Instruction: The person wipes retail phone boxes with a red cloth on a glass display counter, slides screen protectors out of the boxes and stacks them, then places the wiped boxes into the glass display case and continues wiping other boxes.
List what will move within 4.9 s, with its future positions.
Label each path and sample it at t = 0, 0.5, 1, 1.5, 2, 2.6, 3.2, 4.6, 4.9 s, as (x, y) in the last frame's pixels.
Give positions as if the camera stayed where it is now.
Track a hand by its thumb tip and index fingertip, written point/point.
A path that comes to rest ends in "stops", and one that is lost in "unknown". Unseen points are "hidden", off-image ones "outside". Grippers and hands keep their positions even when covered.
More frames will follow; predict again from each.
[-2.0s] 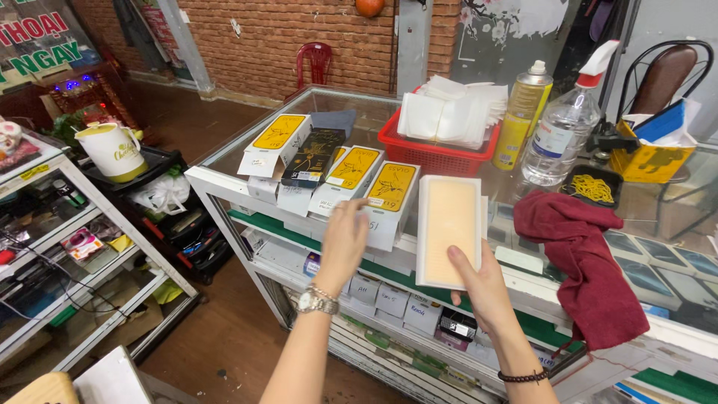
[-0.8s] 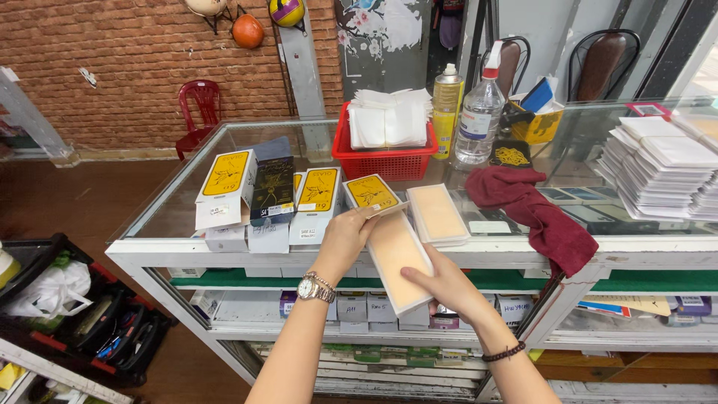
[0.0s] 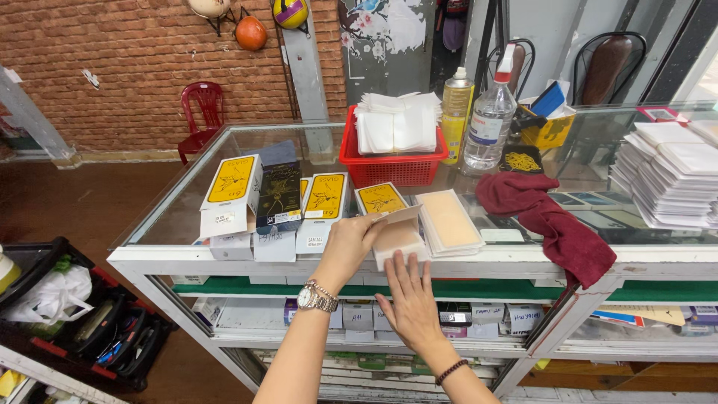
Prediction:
stack of beige screen protectors: (449, 222) (449, 222) (434, 223) (451, 200) (449, 243) (459, 268) (482, 258) (481, 248) (464, 269)
left hand: (381, 225)/(383, 217) (407, 230)/(398, 204) (440, 216)/(434, 217) (454, 217)/(438, 199) (451, 248)/(463, 238) (451, 275)/(446, 263) (438, 275)/(438, 264) (428, 270)/(428, 262) (432, 269)/(441, 262)
right hand: (375, 298)/(390, 258) (478, 209)/(475, 208) (444, 227)/(451, 235) (456, 221)/(461, 196) (467, 246)/(484, 210) (492, 272)/(477, 257) (519, 258)/(501, 245) (519, 251)/(503, 238) (491, 276)/(476, 269)

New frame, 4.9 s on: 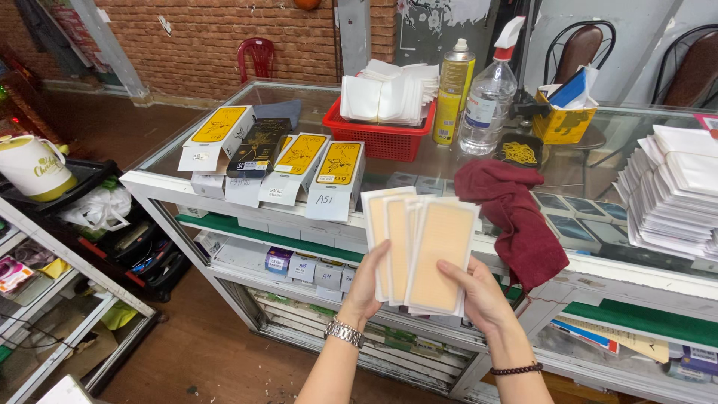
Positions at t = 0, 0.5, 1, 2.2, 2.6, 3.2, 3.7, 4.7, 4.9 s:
stack of beige screen protectors: (422, 251) (427, 253) (424, 254) (436, 184) (437, 183) (408, 226) (376, 236) hidden hidden
yellow and white box marked A51: (338, 169) (338, 169) (338, 169) (338, 169) (338, 169) (338, 169) (354, 161) (377, 167) (375, 163)
left hand: (385, 244)/(402, 240) (395, 249)/(403, 242) (394, 245)/(405, 241) (429, 190)/(424, 165) (436, 193)/(424, 173) (295, 212)/(313, 176) (361, 182)/(366, 178) (382, 189)/(387, 182) (377, 180)/(386, 173)
right hand: (444, 263)/(435, 254) (449, 266)/(439, 258) (442, 270)/(430, 263) (449, 196)/(459, 165) (441, 203)/(446, 188) (411, 238)/(411, 233) (373, 250)/(395, 233) (368, 238)/(388, 204) (362, 229)/(385, 192)

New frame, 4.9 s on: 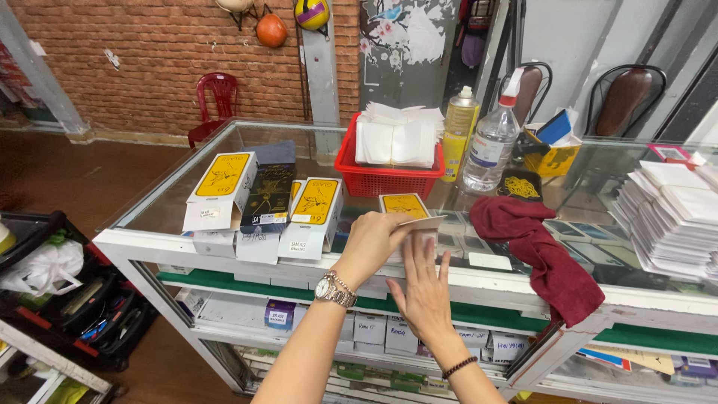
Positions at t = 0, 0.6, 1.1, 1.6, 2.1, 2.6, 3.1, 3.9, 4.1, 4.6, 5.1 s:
yellow and white box marked A51: (405, 209) (394, 222) (350, 265) (266, 332) (220, 337) (251, 309) stops
yellow and white box labelled SAM A12: (314, 208) (314, 208) (314, 208) (314, 208) (314, 208) (314, 208) (314, 208) (322, 206) (326, 216) (337, 224) (359, 271)
dark red cloth: (538, 249) (538, 249) (538, 249) (538, 249) (538, 249) (538, 249) (538, 249) (538, 249) (546, 251) (451, 243) (368, 246)
left hand: (410, 227)/(415, 218) (386, 251)/(365, 224) (334, 316)/(321, 283) (227, 364)/(232, 345) (207, 344)/(217, 347) (251, 295)/(246, 292) (243, 300)/(235, 296) (302, 248)/(295, 255) (322, 254)/(327, 258) (323, 258)/(330, 242) (335, 284)/(354, 275)
right hand: (389, 276)/(412, 237) (429, 222)/(424, 221) (370, 292)/(373, 274) (271, 356)/(298, 342) (229, 348)/(254, 335) (277, 345)/(274, 350) (285, 336)/(282, 342) (350, 264)/(341, 269) (471, 215)/(490, 201) (451, 238)/(459, 222) (353, 257)/(367, 243)

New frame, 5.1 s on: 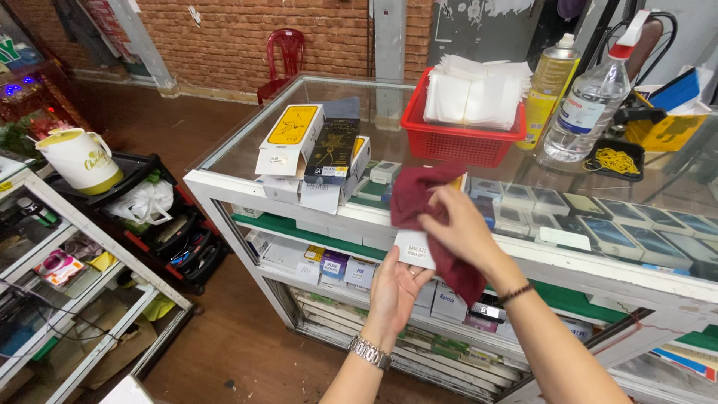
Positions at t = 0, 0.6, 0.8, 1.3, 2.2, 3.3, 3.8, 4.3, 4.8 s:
yellow and white box labelled SAM A12: (420, 238) (435, 204) (438, 207) (392, 254) (436, 230) (517, 222) (455, 239) (382, 230) (261, 288)
dark red cloth: (432, 213) (485, 223) (517, 212) (435, 225) (485, 235) (466, 246) (497, 233) (592, 241) hidden
left hand: (393, 247)/(412, 241) (452, 253)/(426, 196) (422, 226)/(408, 200) (390, 218)/(405, 221) (441, 267)/(401, 191) (453, 257)/(423, 203) (462, 265)/(418, 207) (345, 255)/(337, 248) (251, 320)/(248, 330)
right hand: (416, 223)/(431, 210) (509, 193)/(517, 181) (529, 198)/(539, 186) (407, 225)/(413, 199) (452, 204)/(464, 183) (447, 255)/(454, 225) (480, 230)/(487, 209) (493, 211)/(481, 226) (331, 293)/(328, 288)

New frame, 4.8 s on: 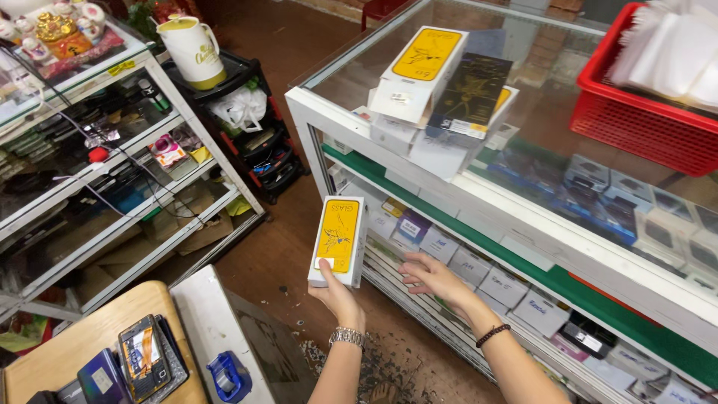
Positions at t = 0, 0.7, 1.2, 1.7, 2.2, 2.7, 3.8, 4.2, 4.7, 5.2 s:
yellow and white box marked A51: (386, 218) (386, 218) (379, 227) (371, 218) (374, 223) (370, 223) (391, 226) (386, 214) stops
yellow and white box labelled SAM A12: (339, 238) (351, 216) (342, 217) (334, 219) hidden hidden hidden hidden hidden hidden
black and gold box: (470, 95) (470, 95) (470, 95) (470, 95) (470, 95) (470, 95) (470, 95) (470, 95) (470, 95) (494, 112)
left hand: (321, 263)/(315, 269) (337, 226)/(327, 235) (329, 226)/(322, 237) (319, 227)/(308, 233) (358, 224)/(364, 223) (351, 202)/(368, 216) (396, 198)/(392, 201) (377, 203)/(381, 200) (420, 133)/(428, 148) (455, 138)/(461, 157)
right hand: (408, 264)/(404, 255) (388, 227)/(400, 228) (382, 244)/(384, 247) (380, 222)/(381, 226) (384, 228)/(382, 232) (381, 226)/(396, 233) (397, 251)/(394, 253) (402, 228)/(398, 232) (474, 195)/(457, 197) (507, 124)/(491, 126)

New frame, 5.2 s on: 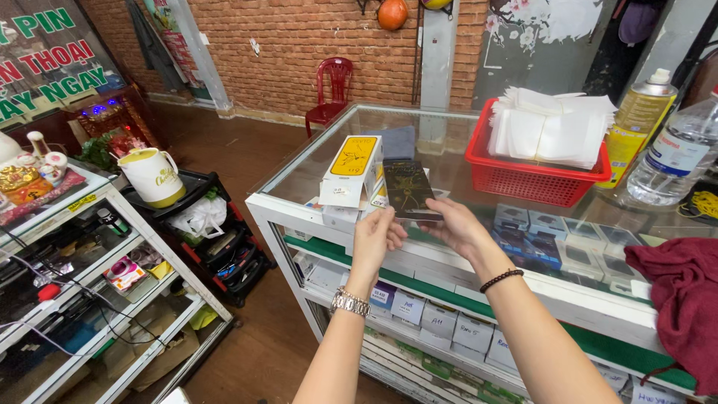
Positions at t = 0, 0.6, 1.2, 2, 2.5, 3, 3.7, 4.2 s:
dark red cloth: (684, 303) (684, 303) (684, 303) (627, 269) (465, 254) (465, 241) (442, 249) (454, 236)
black and gold box: (411, 189) (519, 236) (532, 241) stops
yellow and white box marked F9/M20: (380, 193) (380, 193) (432, 223) (433, 226) (437, 249) (435, 273) (402, 256) (414, 279)
left hand: (390, 211)/(399, 224) (372, 228)/(347, 215) (426, 254)/(423, 260) (426, 244)/(408, 234) (417, 250)/(412, 242) (422, 274)/(426, 252) (397, 256)/(415, 258) (380, 277)/(397, 279)
right hand: (425, 194)/(415, 197) (538, 237)/(548, 222) (472, 235)/(467, 230) (639, 254)/(656, 240) (443, 231)/(463, 219) (437, 218)/(441, 203) (427, 249)/(439, 236) (439, 194)/(427, 194)

